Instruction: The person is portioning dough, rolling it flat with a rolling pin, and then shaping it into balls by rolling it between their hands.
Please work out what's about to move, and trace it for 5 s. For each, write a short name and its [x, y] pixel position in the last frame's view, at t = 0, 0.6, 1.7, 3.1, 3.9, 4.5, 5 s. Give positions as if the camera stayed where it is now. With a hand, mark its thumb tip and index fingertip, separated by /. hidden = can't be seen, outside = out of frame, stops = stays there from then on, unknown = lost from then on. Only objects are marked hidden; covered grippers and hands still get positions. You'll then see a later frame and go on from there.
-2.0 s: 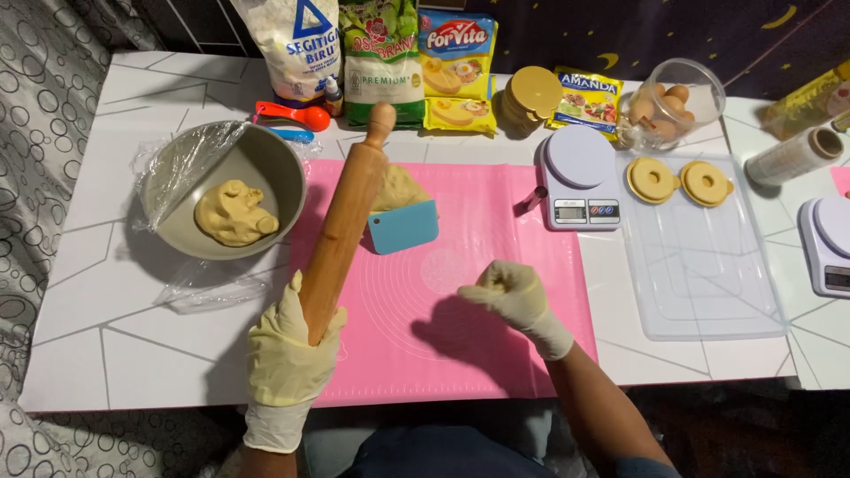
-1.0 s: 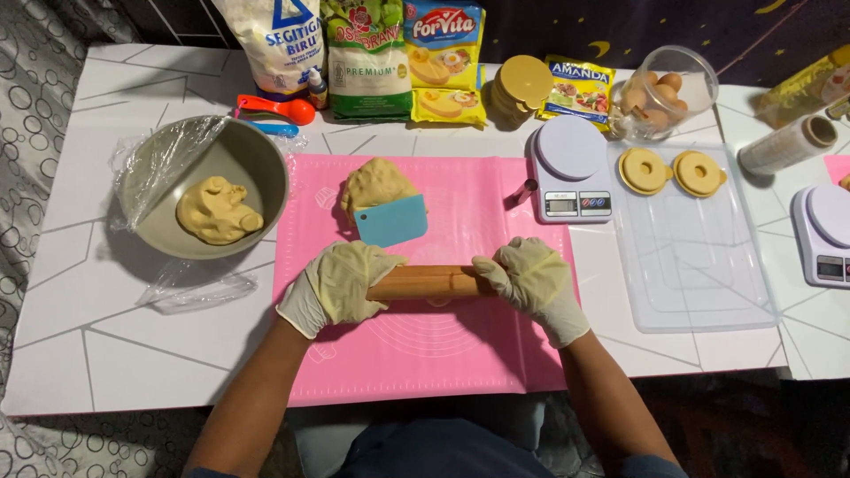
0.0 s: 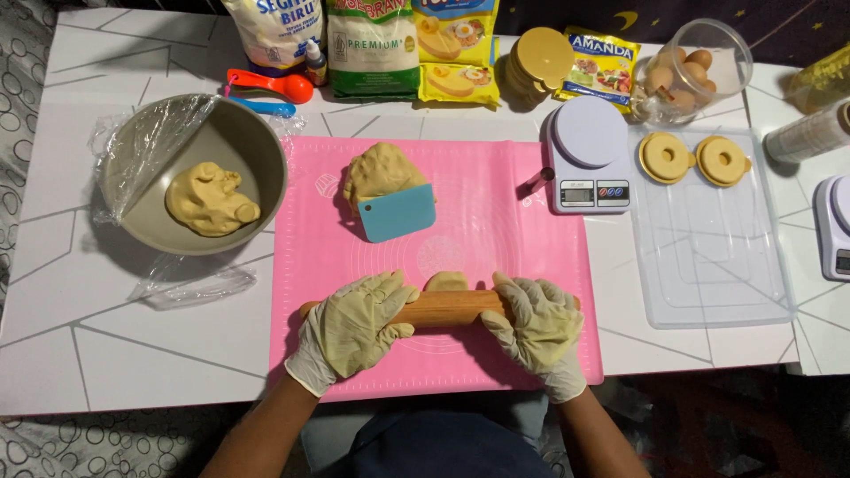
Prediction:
wooden rolling pin: [440, 309] [439, 317] [429, 266] [439, 294] [447, 336] [441, 291] [431, 255]
small piece of dough: [446, 291] [446, 297] [446, 295] [450, 297] [456, 333] [451, 291] [448, 254]
left hand: [409, 334]/[409, 286] [411, 348]/[414, 295] [375, 207]/[353, 161] [414, 286]/[393, 226] [415, 368]/[394, 303] [416, 291]/[388, 226] [385, 204]/[357, 155]
right hand: [485, 319]/[499, 278] [487, 328]/[494, 285] [487, 211]/[505, 235] [483, 280]/[494, 242] [495, 357]/[510, 311] [490, 254]/[502, 234] [475, 195]/[485, 196]

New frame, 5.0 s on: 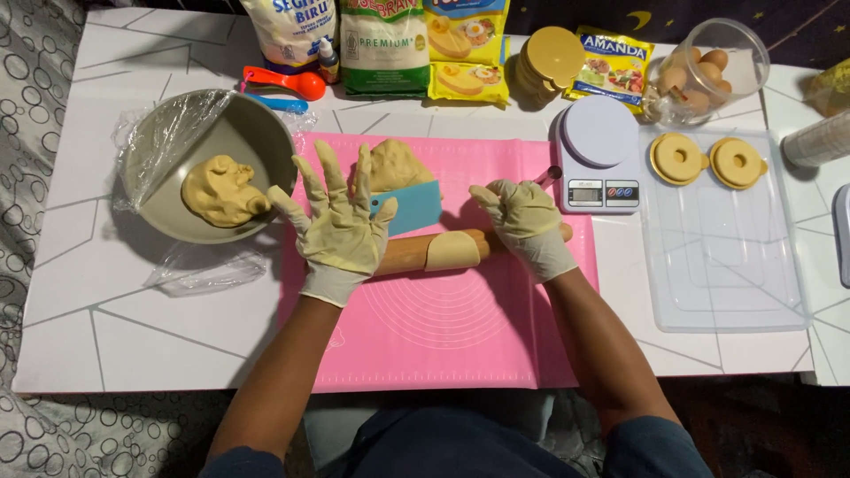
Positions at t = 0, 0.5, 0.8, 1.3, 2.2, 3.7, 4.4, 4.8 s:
wooden rolling pin: [436, 251] [436, 239] [440, 263] [444, 305] [445, 292] [443, 305] [440, 311] [445, 318]
small piece of dough: [453, 250] [449, 238] [453, 269] [455, 300] [453, 286] [450, 304] [448, 287] [451, 282]
left hand: [391, 198]/[364, 149] [388, 167]/[367, 123] [397, 234]/[381, 186] [403, 308]/[408, 268] [417, 292]/[397, 234] [401, 299]/[403, 262] [407, 310]/[403, 268] [401, 327]/[402, 285]
right hand: [482, 192]/[492, 194] [483, 180]/[491, 187] [488, 219]/[496, 226] [550, 275]/[568, 284] [486, 246]/[510, 264] [446, 315]/[437, 289] [434, 297]/[433, 280] [444, 266]/[438, 259]

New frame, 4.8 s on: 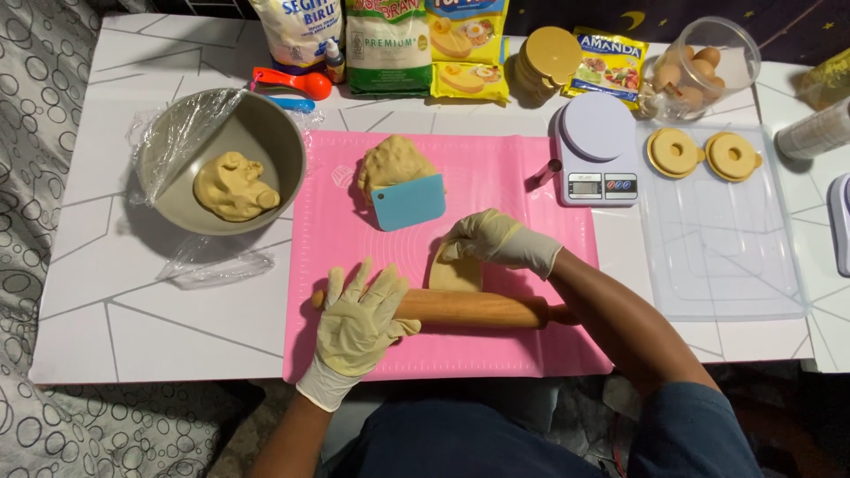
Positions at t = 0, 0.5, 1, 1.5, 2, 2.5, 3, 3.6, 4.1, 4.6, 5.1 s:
wooden rolling pin: [450, 308] [450, 318] [449, 315] [447, 332] [438, 351] [436, 265] [437, 257] [440, 273] [442, 285] [446, 308] [447, 322]
left hand: [408, 317]/[408, 275] [420, 336]/[408, 297] [428, 337]/[411, 303] [417, 357]/[407, 321] [399, 363]/[398, 325] [440, 295]/[397, 238] [415, 279]/[399, 234] [426, 266]/[411, 253] [436, 269]/[418, 264] [439, 318]/[434, 273] [455, 369]/[432, 299]
right hand: [449, 258]/[443, 252] [458, 248]/[459, 245] [471, 286]/[458, 264] [490, 222]/[460, 225] [454, 285]/[433, 257] [492, 254]/[474, 235] [472, 244]/[478, 212] [495, 260]/[490, 226] [481, 265]/[481, 236] [490, 310]/[496, 261] [496, 339]/[501, 288]

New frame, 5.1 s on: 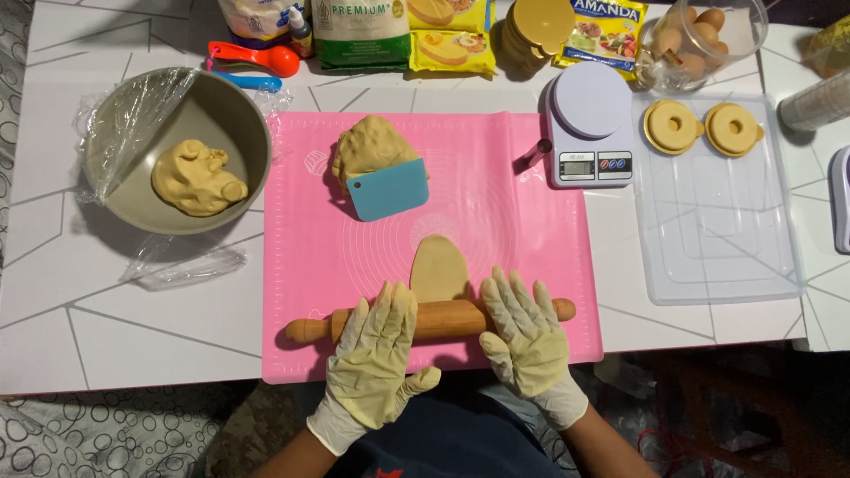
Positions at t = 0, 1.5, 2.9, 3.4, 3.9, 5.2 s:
wooden rolling pin: [430, 320] [432, 314] [427, 272] [426, 319] [418, 245] [420, 255]
small piece of dough: [438, 279] [438, 278] [442, 295] [444, 315] [437, 282] [437, 284]
left hand: [440, 369]/[414, 298] [442, 356]/[405, 282] [440, 276]/[396, 196] [439, 375]/[401, 299] [424, 231]/[391, 159] [423, 247]/[399, 181]
right hand: [482, 335]/[487, 282] [471, 340]/[490, 266] [456, 256]/[465, 197] [477, 360]/[478, 289] [444, 197]/[458, 137] [448, 224]/[455, 167]

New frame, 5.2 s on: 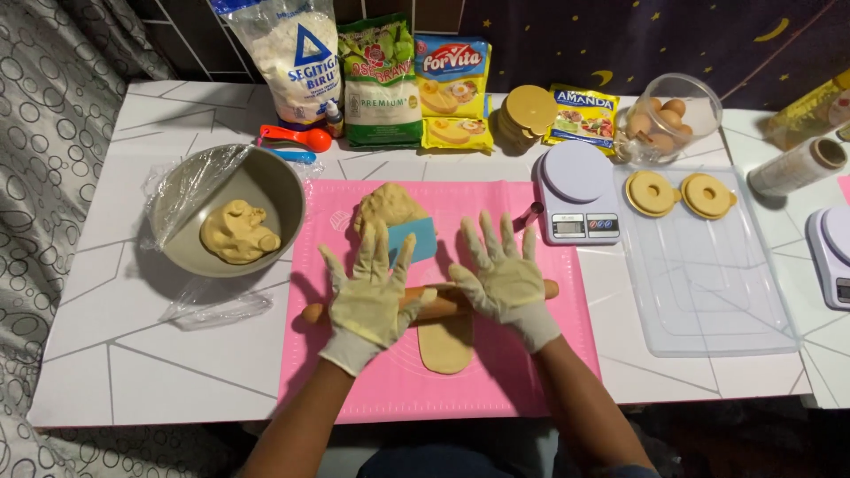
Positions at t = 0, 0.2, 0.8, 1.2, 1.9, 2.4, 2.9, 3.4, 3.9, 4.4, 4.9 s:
wooden rolling pin: [430, 301] [427, 283] [439, 336] [443, 344] [440, 296] [442, 344] [434, 313] [427, 300] [428, 301] [432, 309] [437, 327]
small piece of dough: [445, 329] [445, 326] [452, 335] [453, 341] [450, 324] [454, 336] [444, 326] [442, 325] [440, 327] [444, 312] [441, 309]
left hand: [433, 293]/[413, 235] [424, 261]/[401, 206] [452, 386]/[417, 306] [419, 342]/[403, 294] [410, 222]/[379, 173] [429, 345]/[416, 287] [416, 297]/[410, 250] [401, 266]/[398, 222] [401, 268]/[407, 228] [407, 279]/[411, 240] [408, 289]/[394, 249]
right hand: [455, 275]/[461, 226] [449, 236]/[461, 189] [477, 352]/[488, 294] [512, 334]/[512, 288] [491, 239]/[489, 207] [482, 342]/[485, 289] [477, 281]/[479, 239] [440, 311]/[435, 284] [446, 290]/[437, 282] [443, 262]/[431, 258] [467, 277]/[461, 248]

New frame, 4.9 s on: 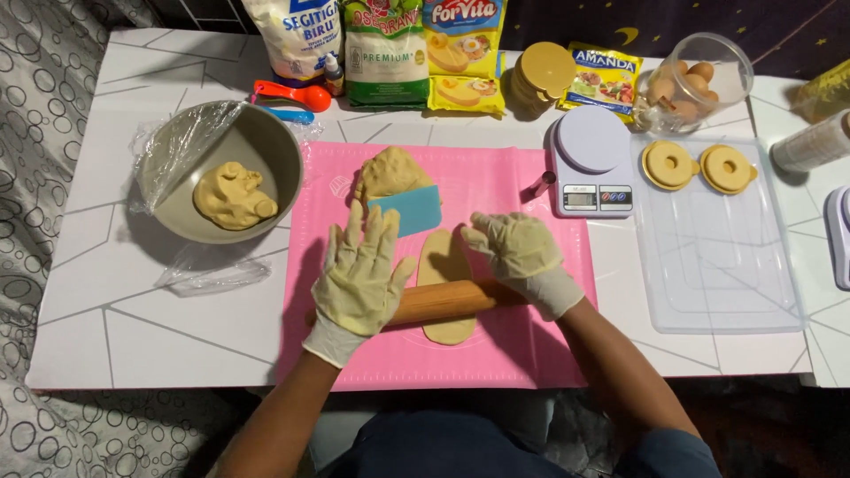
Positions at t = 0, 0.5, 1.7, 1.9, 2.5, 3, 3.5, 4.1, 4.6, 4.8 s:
wooden rolling pin: [440, 301] [445, 343] [443, 356] [445, 339] [445, 309] [435, 274] [440, 279] [440, 260] [442, 272] [441, 256]
small piece of dough: [445, 283] [447, 285] [444, 286] [445, 284] [443, 273] [447, 264] [448, 268] [446, 258] [444, 263] [446, 254]
left hand: [411, 261]/[396, 219] [421, 336]/[401, 284] [444, 401]/[418, 323] [440, 354]/[413, 285] [422, 271]/[390, 215] [408, 218]/[362, 168] [413, 226]/[364, 174] [427, 220]/[388, 160] [424, 238]/[396, 181] [430, 215]/[388, 155]
right hand: [471, 249]/[466, 218] [478, 342]/[495, 283] [476, 379]/[490, 313] [478, 346]/[490, 285] [477, 285]/[486, 239] [463, 216]/[474, 180] [466, 230]/[478, 183] [468, 221]/[472, 180] [464, 250]/[468, 200] [463, 224]/[469, 178]

